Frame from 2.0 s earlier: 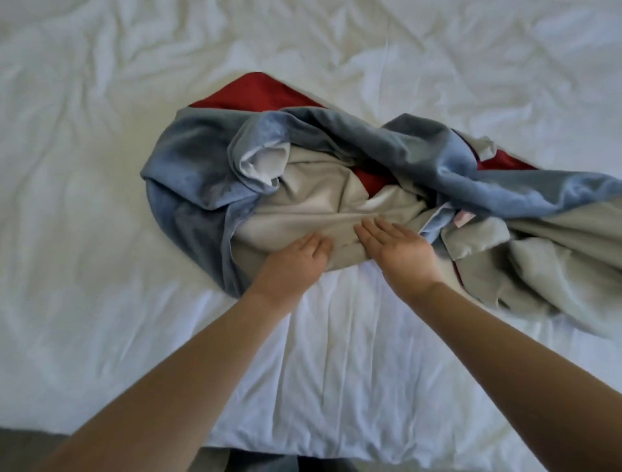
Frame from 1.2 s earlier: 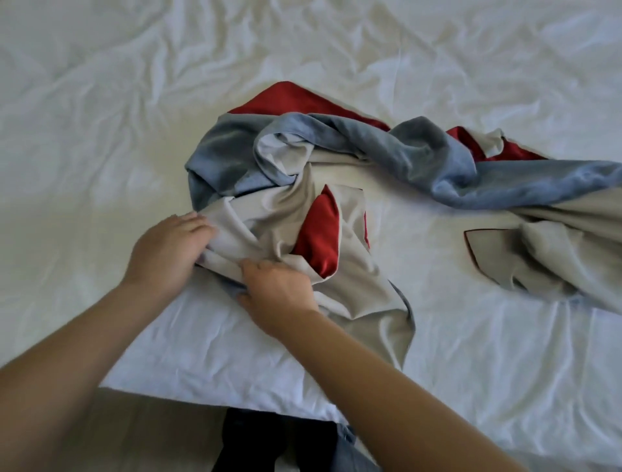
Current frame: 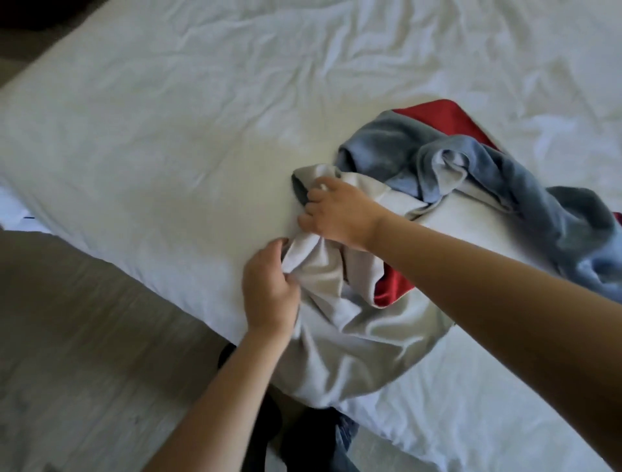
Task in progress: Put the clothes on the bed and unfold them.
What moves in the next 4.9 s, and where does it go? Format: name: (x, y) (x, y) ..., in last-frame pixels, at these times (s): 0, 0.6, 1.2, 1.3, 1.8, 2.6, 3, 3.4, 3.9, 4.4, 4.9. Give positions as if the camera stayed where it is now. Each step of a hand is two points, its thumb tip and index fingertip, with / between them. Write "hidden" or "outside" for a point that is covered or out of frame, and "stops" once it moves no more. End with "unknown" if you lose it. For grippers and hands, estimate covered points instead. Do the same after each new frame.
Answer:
blue-grey cloth runner with red stripe: (428, 170) (376, 116) (372, 129) (376, 132) (379, 121) (312, 106) (300, 90) (293, 80) (309, 76) (347, 93) (336, 47)
left hand: (279, 273)/(289, 245) (182, 59)/(201, 56) (223, 190)/(229, 126) (220, 193)/(227, 128) (195, 95)/(209, 78) (134, 126)/(147, 121) (166, 58)/(196, 31) (144, 10)/outside (159, 2)/outside (228, 37)/(241, 49) (254, 41)/(261, 45)
right hand: (332, 214)/(324, 224) (278, 89)/(267, 64) (270, 164)/(263, 122) (268, 169)/(257, 117) (274, 102)/(261, 96) (156, 120)/(184, 117) (200, 99)/(219, 86) (231, 57)/(228, 48) (238, 31)/(252, 35) (286, 81)/(286, 79) (291, 70)/(305, 72)

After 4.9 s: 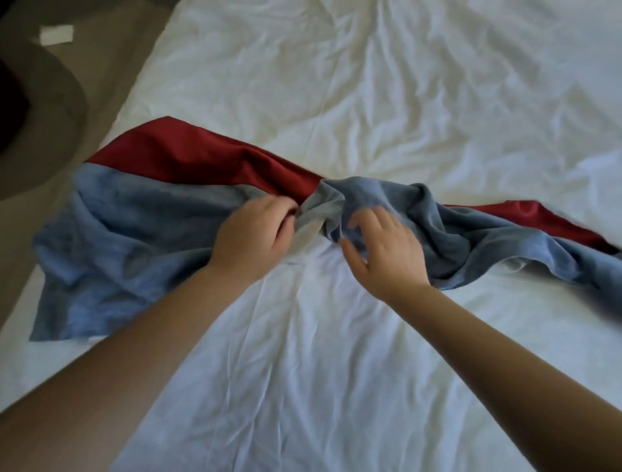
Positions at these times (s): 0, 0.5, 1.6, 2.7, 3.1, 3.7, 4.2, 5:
blue-grey cloth runner with red stripe: (389, 200) (391, 240) (400, 305) (284, 303) (273, 305) (292, 304) (338, 312) (413, 315)
left hand: (290, 215)/(293, 208) (280, 302)/(282, 293) (259, 397)/(278, 372) (19, 356)/(14, 359) (55, 378)/(77, 369) (56, 403)/(67, 385) (221, 419)/(219, 426) (348, 452)/(358, 448)
right hand: (343, 235)/(355, 228) (406, 291)/(402, 288) (406, 417)/(410, 400) (173, 378)/(159, 365) (186, 402)/(173, 400) (179, 452)/(159, 431) (327, 438)/(320, 422) (452, 440)/(446, 431)

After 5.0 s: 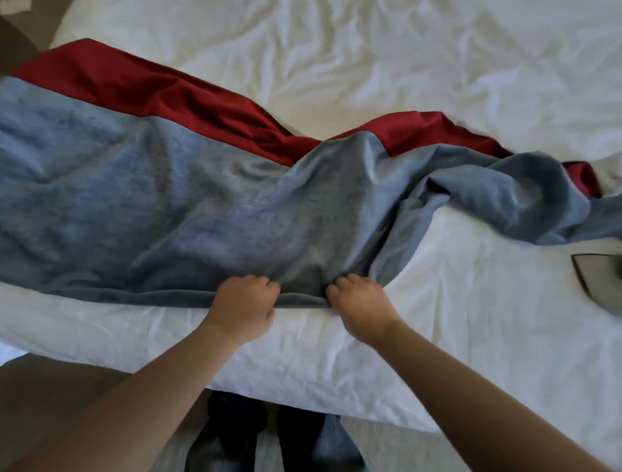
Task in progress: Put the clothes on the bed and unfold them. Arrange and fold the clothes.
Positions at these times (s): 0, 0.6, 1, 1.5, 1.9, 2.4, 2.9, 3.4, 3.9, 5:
blue-grey cloth runner with red stripe: (311, 204) (366, 202) (397, 217) (410, 227) (415, 231) (439, 216) (457, 173) (462, 185) (446, 239) (448, 268)
left hand: (254, 323)/(257, 312) (336, 316)/(347, 309) (356, 342)/(364, 326) (386, 346)/(394, 337) (404, 369)/(416, 342) (477, 303)/(478, 284) (438, 201)/(433, 199) (446, 205)/(436, 214) (480, 337)/(480, 326) (460, 407)/(456, 388)
right hand: (348, 312)/(342, 303) (418, 275)/(412, 279) (420, 313)/(409, 314) (442, 340)/(430, 320) (502, 349)/(495, 326) (525, 260)/(520, 235) (552, 166)/(543, 169) (495, 212)/(496, 197) (575, 310)/(565, 308) (515, 435)/(496, 387)

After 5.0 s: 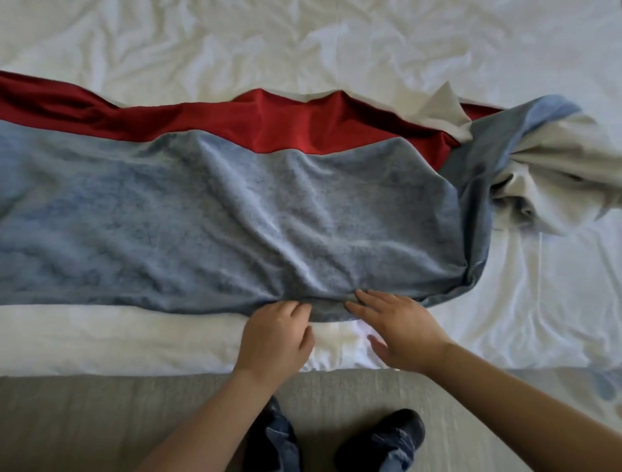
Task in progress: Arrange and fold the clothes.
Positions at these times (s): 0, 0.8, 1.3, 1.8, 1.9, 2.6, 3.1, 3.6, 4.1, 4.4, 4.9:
blue-grey cloth runner with red stripe: (282, 204) (393, 193) (441, 167) (538, 153) (563, 149) (540, 168) (591, 152) (548, 186) (593, 171) (587, 177) outside
left hand: (307, 334)/(307, 318) (543, 187)/(504, 171) (544, 151)/(536, 115) (573, 126)/(572, 122) (596, 122)/(594, 118) outside/(621, 105) outside outside outside outside outside
right hand: (374, 353)/(353, 311) (556, 186)/(547, 146) (565, 169)/(608, 131) outside outside outside outside outside outside outside outside

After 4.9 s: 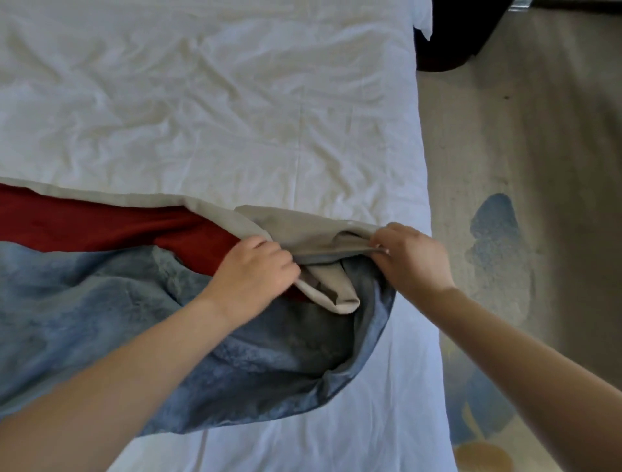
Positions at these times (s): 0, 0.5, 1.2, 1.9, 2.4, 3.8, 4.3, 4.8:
blue-grey cloth runner with red stripe: (155, 297) (177, 308) (109, 285) (73, 305) (42, 266) (70, 331) (92, 292) (163, 335)
left hand: (276, 272)/(277, 279) (178, 195)/(174, 195) (258, 221)/(264, 226) (67, 206)/(76, 207) (198, 221)/(200, 205) (109, 228)/(112, 228) (196, 284)/(210, 277) (220, 265)/(226, 270)
right hand: (373, 248)/(377, 251) (426, 276)/(428, 286) (303, 224)/(298, 220) (323, 272)/(329, 279) (215, 247)/(221, 226) (262, 317)/(271, 325) (256, 299)/(264, 295) (358, 296)/(355, 271)

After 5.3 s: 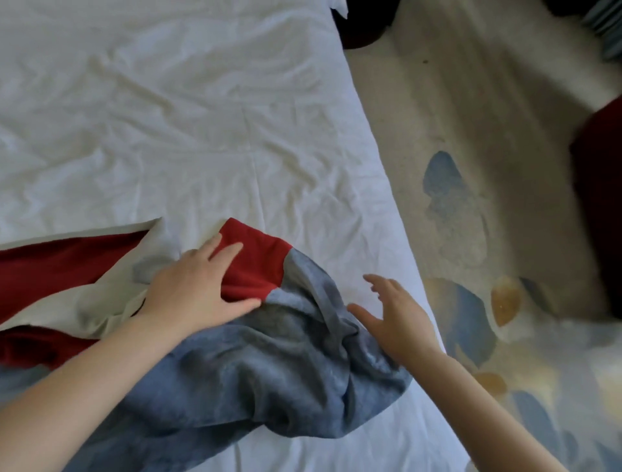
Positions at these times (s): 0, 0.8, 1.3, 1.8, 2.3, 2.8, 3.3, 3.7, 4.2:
blue-grey cloth runner with red stripe: (209, 355) (316, 289) (308, 298) (286, 293) (251, 322) (270, 324) (285, 344) (229, 344) (151, 370)
left hand: (262, 299)/(240, 241) (349, 189)/(359, 188) (324, 235)/(315, 212) (395, 231)/(400, 224) (366, 368)/(363, 330) (393, 329)/(395, 325) (359, 406)/(356, 387) (247, 397)/(250, 395) outside
right hand: (347, 305)/(363, 273) (440, 266)/(438, 261) (415, 289)/(426, 272) (452, 281)/(455, 285) (395, 362)/(392, 314) (453, 331)/(438, 320) (418, 411)/(414, 385) (434, 359)/(425, 356) (383, 415)/(369, 401)

